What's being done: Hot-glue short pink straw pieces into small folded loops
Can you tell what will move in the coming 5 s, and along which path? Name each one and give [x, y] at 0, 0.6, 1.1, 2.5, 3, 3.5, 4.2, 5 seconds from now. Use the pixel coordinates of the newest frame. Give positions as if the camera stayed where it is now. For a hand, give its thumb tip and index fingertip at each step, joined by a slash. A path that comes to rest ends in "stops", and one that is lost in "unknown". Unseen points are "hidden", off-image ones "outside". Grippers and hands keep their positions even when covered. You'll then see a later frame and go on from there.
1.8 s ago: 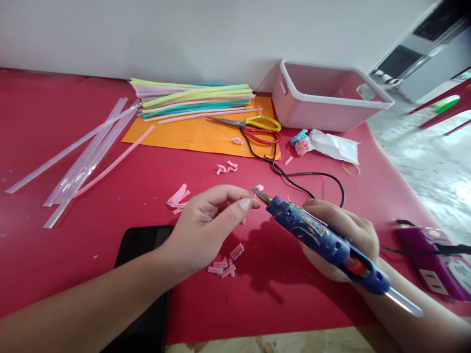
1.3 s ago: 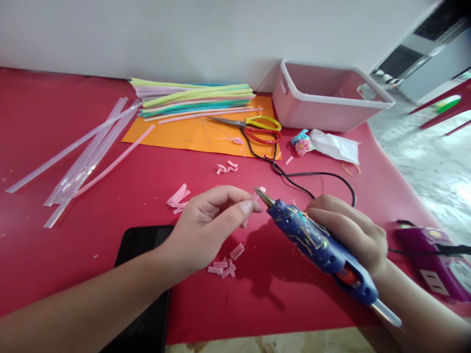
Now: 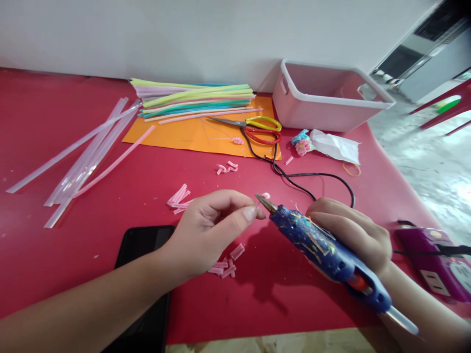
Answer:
blue hot glue gun: [327, 253] [385, 221] [367, 201] [327, 186] [341, 246] [337, 241] [334, 240] [331, 245]
short pink straw piece: [263, 199] [282, 228] [287, 253] [276, 225] [253, 192] [254, 193] stops
left hand: [254, 210]/[261, 220] [274, 233]/[273, 248] [283, 257]/[274, 263] [268, 234]/[276, 236] [248, 197]/[249, 210] [256, 198]/[248, 208] [255, 200]/[253, 210] [252, 200]/[251, 212]
right hand: [311, 235]/[302, 228] [301, 219]/[304, 226] [300, 252]/[309, 222] [295, 209]/[288, 203] [301, 240]/[302, 229] [298, 234]/[292, 219] [296, 236]/[290, 222] [298, 243]/[301, 240]

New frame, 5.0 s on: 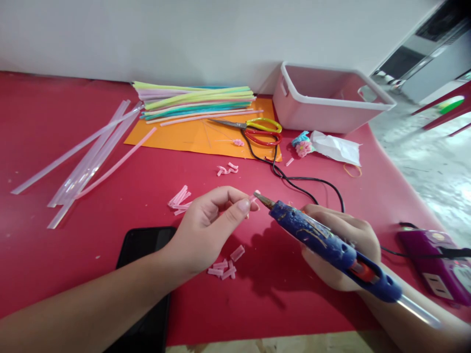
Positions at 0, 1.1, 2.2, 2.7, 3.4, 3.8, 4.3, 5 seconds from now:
blue hot glue gun: [331, 247] [344, 247] [343, 248] [344, 248] [343, 248] [342, 249] [346, 247] [329, 257]
left hand: [252, 202]/[250, 213] [243, 198]/[250, 211] [244, 199]/[250, 211] [243, 199]/[249, 211] [242, 200]/[249, 212] [241, 201]/[246, 210] [243, 203]/[249, 214] [254, 201]/[256, 216]
right hand: [298, 245]/[301, 241] [306, 236]/[312, 245] [306, 237]/[311, 244] [305, 238]/[312, 246] [305, 239]/[313, 245] [305, 237]/[312, 245] [308, 237]/[309, 242] [298, 240]/[300, 243]

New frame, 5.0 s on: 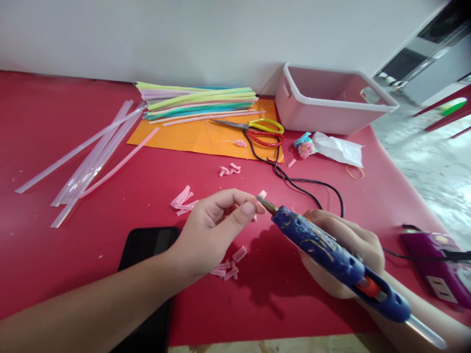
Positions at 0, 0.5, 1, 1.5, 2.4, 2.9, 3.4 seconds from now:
blue hot glue gun: [333, 259] [339, 253] [337, 256] [337, 258] [338, 261] [333, 262] [343, 256]
left hand: [257, 202]/[259, 217] [254, 204]/[255, 220] [255, 204]/[253, 221] [266, 207]/[259, 220] [257, 206]/[256, 220] stops

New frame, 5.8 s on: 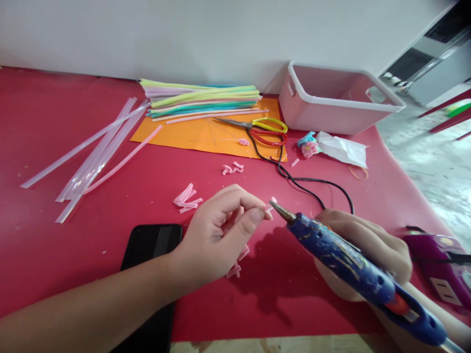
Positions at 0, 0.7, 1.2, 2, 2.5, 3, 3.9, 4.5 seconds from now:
blue hot glue gun: hidden hidden hidden [343, 270] hidden hidden [281, 206] [281, 206]
short pink straw piece: [271, 205] [268, 205] [267, 205] [266, 204] [267, 204] [267, 202] [292, 256] [291, 259]
left hand: [262, 207]/[262, 224] [268, 205]/[264, 224] [262, 206]/[262, 227] [261, 210]/[255, 229] [262, 210]/[258, 229] [258, 207]/[262, 221] [266, 241]/[284, 254] [266, 243]/[285, 259]

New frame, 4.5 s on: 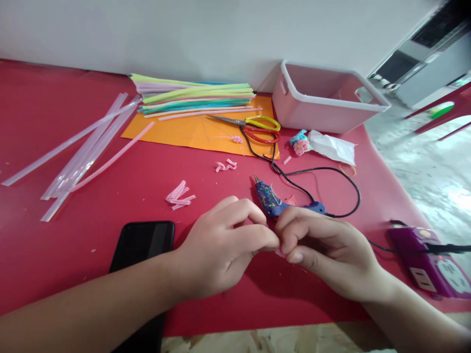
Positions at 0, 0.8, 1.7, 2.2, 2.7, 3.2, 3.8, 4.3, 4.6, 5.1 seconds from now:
blue hot glue gun: [271, 202] [271, 202] [271, 202] [271, 202] [271, 202] [274, 211] [311, 236] [314, 256] stops
short pink straw piece: [280, 252] [282, 238] [293, 228] [282, 231] [280, 234] [255, 187] [254, 192] [257, 196] stops
left hand: [256, 237]/[274, 252] [274, 236]/[274, 244] [259, 233]/[275, 228] [270, 233]/[273, 241] [270, 237]/[270, 243] [251, 193]/[251, 198] [247, 193]/[244, 200] [250, 196]/[245, 204] stops
right hand: [283, 254]/[285, 259] [291, 231]/[282, 241] [299, 219]/[294, 230] [288, 222]/[283, 234] [287, 222]/[276, 225] [302, 220]/[283, 202] [298, 236]/[303, 216] [299, 246]/[300, 226] [302, 243]/[301, 227] [305, 238]/[302, 225]

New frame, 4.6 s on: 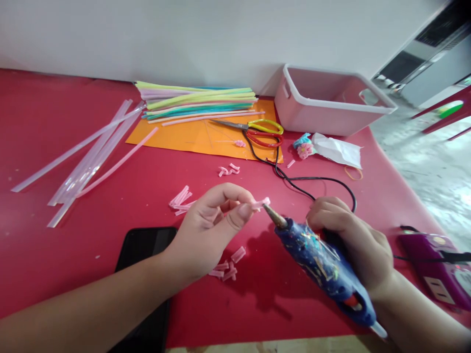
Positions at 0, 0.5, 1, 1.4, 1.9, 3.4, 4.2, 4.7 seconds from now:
blue hot glue gun: [325, 267] [323, 268] [320, 258] [320, 259] [319, 261] [319, 260] [319, 266] [319, 265]
right hand: [309, 251]/[308, 235] [312, 246]/[309, 233] [315, 239]/[308, 229] [311, 245]/[307, 230] [309, 247]/[305, 233] [309, 245]/[306, 229] stops

